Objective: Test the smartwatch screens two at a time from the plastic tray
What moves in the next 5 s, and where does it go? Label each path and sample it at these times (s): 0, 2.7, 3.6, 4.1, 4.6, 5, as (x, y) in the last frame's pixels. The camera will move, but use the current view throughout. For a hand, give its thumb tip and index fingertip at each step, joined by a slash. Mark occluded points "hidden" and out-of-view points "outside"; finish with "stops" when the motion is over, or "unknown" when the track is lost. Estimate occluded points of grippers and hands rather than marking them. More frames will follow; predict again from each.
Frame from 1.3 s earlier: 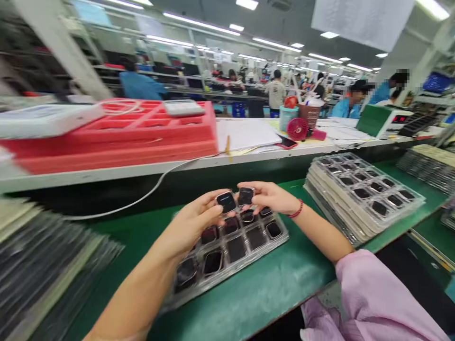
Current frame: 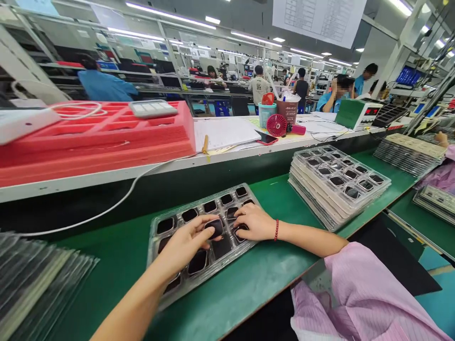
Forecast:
square smartwatch body: (214, 228) (220, 248) stops
square smartwatch body: (189, 215) (278, 201) (269, 203) (263, 208) (256, 217) (236, 185)
square smartwatch body: (165, 225) (165, 225) (165, 225) (177, 218) (193, 208) (210, 198)
right hand: (236, 231)/(236, 228) (276, 196)/(274, 197) (265, 214)/(261, 200) (265, 217)/(260, 200) (262, 224)/(254, 211) (250, 181)/(236, 173)

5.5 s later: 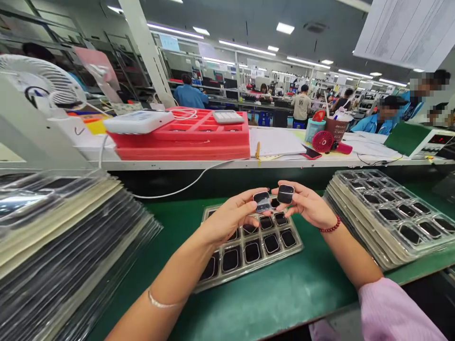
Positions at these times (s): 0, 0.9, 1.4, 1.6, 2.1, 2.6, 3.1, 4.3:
square smartwatch body: (285, 194) (282, 200) (279, 205) stops
square smartwatch body: (262, 201) (260, 204) (260, 208) (256, 208) (259, 210) (258, 204) stops
left hand: (264, 203)/(269, 192) (270, 208)/(267, 198) (271, 207)/(266, 204) (267, 207)/(264, 203) (268, 209)/(265, 204) (268, 212)/(266, 199) stops
right hand: (289, 197)/(279, 184) (280, 202)/(273, 194) (272, 206)/(268, 199) (272, 206)/(266, 199) (274, 207)/(266, 200) (277, 215)/(268, 194) stops

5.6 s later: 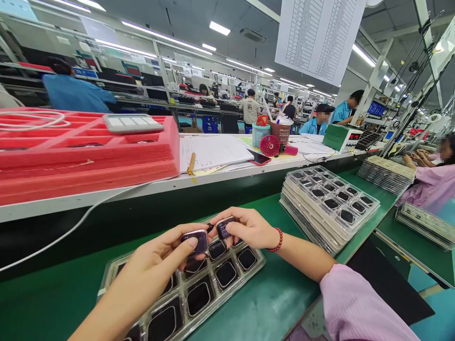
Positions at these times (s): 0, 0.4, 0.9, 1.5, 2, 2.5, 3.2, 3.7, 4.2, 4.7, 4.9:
square smartwatch body: (226, 227) (225, 231) (225, 233) (223, 231) (223, 218) (223, 224) (225, 221) (224, 223) (225, 222) (224, 226) (224, 228)
square smartwatch body: (195, 242) (195, 245) (195, 247) (199, 242) (194, 228) (190, 235) (192, 231) (193, 233) (194, 234) stops
left hand: (206, 234)/(206, 228) (204, 237)/(207, 232) (204, 241)/(208, 233) (210, 234)/(211, 229) (205, 237)/(201, 215) (205, 238)/(204, 224) (210, 239)/(206, 221) (207, 237)/(204, 220) (208, 238)/(204, 221) (208, 243)/(207, 221) (209, 237)/(207, 225)
right hand: (220, 228)/(209, 224) (222, 231)/(207, 228) (223, 233)/(206, 231) (223, 230)/(207, 229) (228, 234)/(210, 211) (224, 237)/(210, 218) (227, 237)/(211, 219) (226, 235)/(207, 219) (224, 236)/(206, 218) (229, 239)/(212, 219) (223, 239)/(210, 222)

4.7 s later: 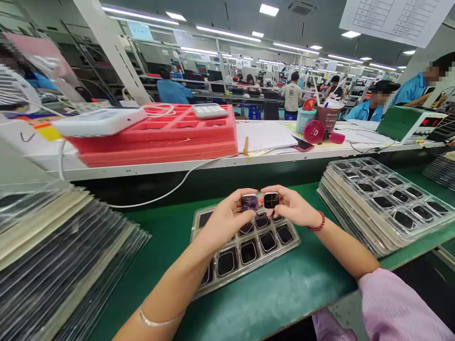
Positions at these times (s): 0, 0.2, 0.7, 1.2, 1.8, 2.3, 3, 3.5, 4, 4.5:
left hand: (260, 210)/(258, 193) (261, 206)/(258, 196) (261, 210)/(258, 194) (258, 212)/(259, 191) (260, 212)/(259, 191) (261, 209)/(259, 193) (252, 217)/(258, 186) (262, 210)/(259, 188) (255, 202)/(253, 184) (257, 204)/(255, 192)
right hand: (275, 212)/(262, 193) (270, 210)/(260, 195) (272, 209)/(260, 190) (278, 210)/(263, 190) (275, 210)/(262, 191) (274, 211)/(261, 192) (277, 210)/(263, 189) (273, 209)/(261, 192) (278, 201)/(262, 185) (264, 211)/(257, 195)

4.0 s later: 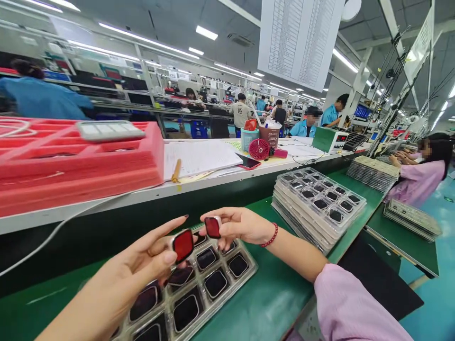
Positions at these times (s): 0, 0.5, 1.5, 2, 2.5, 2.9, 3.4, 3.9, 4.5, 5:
square smartwatch body: (213, 227) (206, 235) (214, 225) (210, 238) (143, 265) (142, 273) (142, 273) hidden hidden hidden
square smartwatch body: (183, 245) (190, 245) (187, 233) (163, 254) (131, 276) (101, 297) (101, 297) hidden hidden hidden
square smartwatch body: hidden hidden hidden hidden hidden (176, 254) (176, 254) (163, 257) (174, 240) (177, 238)
left hand: (183, 245)/(185, 220) (189, 246)/(190, 229) (190, 237)/(191, 227) (169, 248)/(171, 240) unknown
right hand: (215, 234)/(197, 219) (201, 252)/(194, 232) (208, 237)/(202, 222) (206, 242)/(197, 237) (138, 257)/(136, 259) (139, 245)/(136, 242) (175, 247)/(171, 251) unknown

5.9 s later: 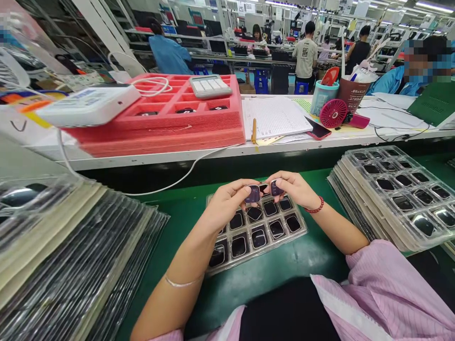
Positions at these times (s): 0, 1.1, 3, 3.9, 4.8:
right hand: (271, 182)/(265, 182) (271, 193)/(262, 186) stops

